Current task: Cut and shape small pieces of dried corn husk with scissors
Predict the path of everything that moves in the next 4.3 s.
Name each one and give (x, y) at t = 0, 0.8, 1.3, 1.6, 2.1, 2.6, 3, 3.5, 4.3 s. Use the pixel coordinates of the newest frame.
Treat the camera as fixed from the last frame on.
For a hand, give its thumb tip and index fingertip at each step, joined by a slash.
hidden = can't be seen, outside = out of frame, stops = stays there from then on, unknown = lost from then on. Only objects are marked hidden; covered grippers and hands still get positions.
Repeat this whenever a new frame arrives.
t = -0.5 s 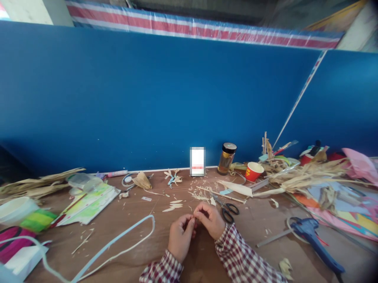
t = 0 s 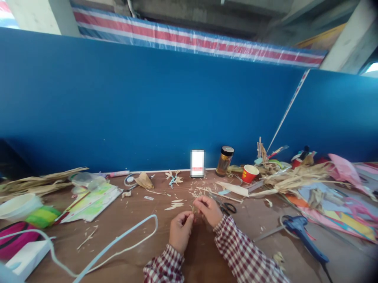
thin corn husk stem: (193, 210) (188, 211) (193, 222) stops
small leaf-shaped corn husk piece: (177, 201) (179, 197) (192, 205) (193, 206) (191, 208) (193, 205) stops
left hand: (195, 213)/(196, 217) (188, 208)/(189, 209) (194, 211)/(194, 211) (195, 212)/(195, 212) (194, 212)/(193, 213) stops
right hand: (196, 201)/(194, 204) (184, 196)/(184, 198) (193, 207)/(193, 208) (194, 208)/(194, 209) (193, 210)/(193, 210) (194, 208)/(194, 209) (194, 208)/(195, 208) (194, 209)/(194, 209) (194, 208)/(191, 208)

